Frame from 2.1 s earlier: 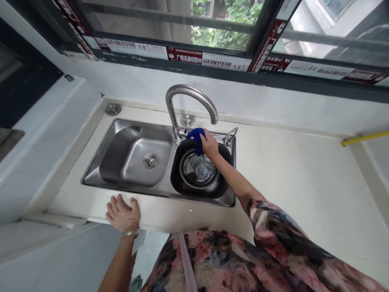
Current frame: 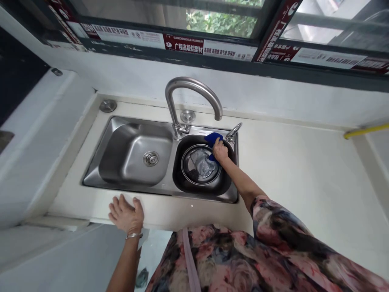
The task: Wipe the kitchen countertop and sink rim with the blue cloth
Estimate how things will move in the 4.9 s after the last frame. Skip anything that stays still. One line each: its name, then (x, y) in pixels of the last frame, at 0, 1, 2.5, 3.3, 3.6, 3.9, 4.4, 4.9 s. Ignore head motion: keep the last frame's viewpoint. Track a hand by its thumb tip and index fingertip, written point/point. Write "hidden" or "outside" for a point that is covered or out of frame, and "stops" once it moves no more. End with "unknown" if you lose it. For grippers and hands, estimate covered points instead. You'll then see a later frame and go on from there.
blue cloth: (213, 143) (229, 162) (233, 170) (242, 185) (241, 163) (240, 144) (241, 142) (238, 163)
right hand: (215, 146)/(218, 138) (233, 156)/(233, 156) (234, 162)/(232, 157) (238, 183)/(246, 172) (237, 161)/(244, 151) (238, 140)/(243, 132) (235, 137)/(241, 128) (234, 162)/(238, 150)

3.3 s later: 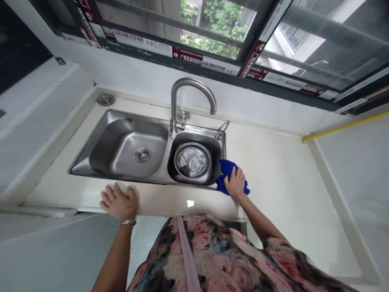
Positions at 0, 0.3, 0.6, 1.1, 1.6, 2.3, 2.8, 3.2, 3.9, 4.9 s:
blue cloth: (230, 177) (229, 159) (228, 143) (229, 142) (227, 159) (235, 155) (233, 147) (233, 148) (237, 165) (236, 149)
right hand: (227, 175)/(234, 166) (226, 156)/(232, 149) (227, 139)/(231, 133) (224, 137)/(229, 130) (224, 158)/(227, 148) (239, 145)/(239, 136) (228, 139)/(225, 135) (228, 137)/(224, 134) (228, 157)/(225, 154) (229, 137)/(225, 134)

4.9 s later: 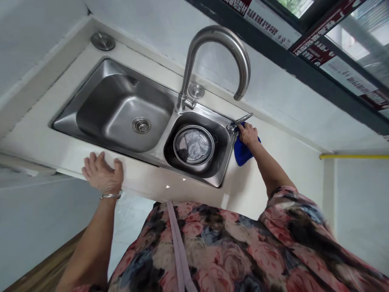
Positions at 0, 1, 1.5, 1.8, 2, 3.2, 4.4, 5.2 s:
blue cloth: (244, 146) (238, 174) (245, 149) (245, 147) (246, 145) (247, 166) hidden (249, 148)
right hand: (240, 132)/(237, 126) (231, 164)/(226, 156) (240, 134)/(236, 129) (241, 131)/(236, 125) (240, 135)/(235, 130) (249, 157)/(248, 155) unknown

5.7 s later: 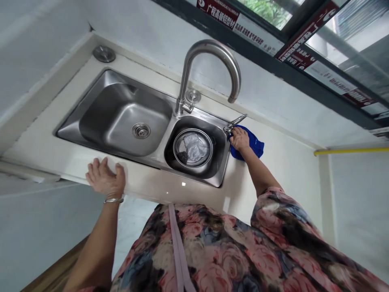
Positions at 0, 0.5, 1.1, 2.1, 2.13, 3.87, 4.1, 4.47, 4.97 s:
blue cloth: (247, 144) (246, 150) (246, 148) (246, 148) (245, 148) (248, 125) (247, 128) (237, 153) (242, 184)
right hand: (231, 137)/(230, 131) (229, 151)/(226, 147) (230, 144)/(227, 140) (229, 146)/(228, 143) (228, 147)/(227, 144) (237, 122)/(242, 117) (234, 130)/(236, 123) (227, 158)/(225, 152) (236, 192)/(233, 180)

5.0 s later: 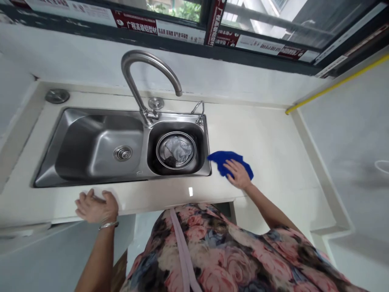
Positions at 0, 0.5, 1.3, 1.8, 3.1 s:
blue cloth: (231, 165) (246, 149) (221, 164) (241, 154) (242, 151)
large steel gooseneck faucet: (142, 56) (142, 56) (142, 56) (142, 56) (146, 71)
left hand: (106, 193)/(91, 189) (107, 193)/(92, 189) (107, 192)/(91, 189) (143, 173)/(143, 165) (171, 82)/(170, 68)
right hand: (227, 175)/(222, 165) (236, 146)/(243, 140) (214, 168)/(210, 163) (235, 147)/(238, 142) (236, 144)/(240, 139)

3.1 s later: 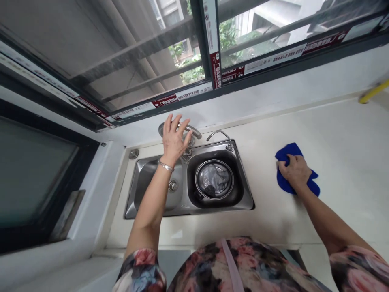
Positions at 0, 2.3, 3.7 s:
blue cloth: (296, 170) (295, 167) (268, 188)
large steel gooseneck faucet: (175, 127) (147, 131) (146, 130)
left hand: (191, 132)/(189, 121) (127, 144)/(120, 136) (151, 228)/(146, 222)
right hand: (282, 161)/(287, 154) (283, 158)/(288, 153) (254, 187)/(251, 174)

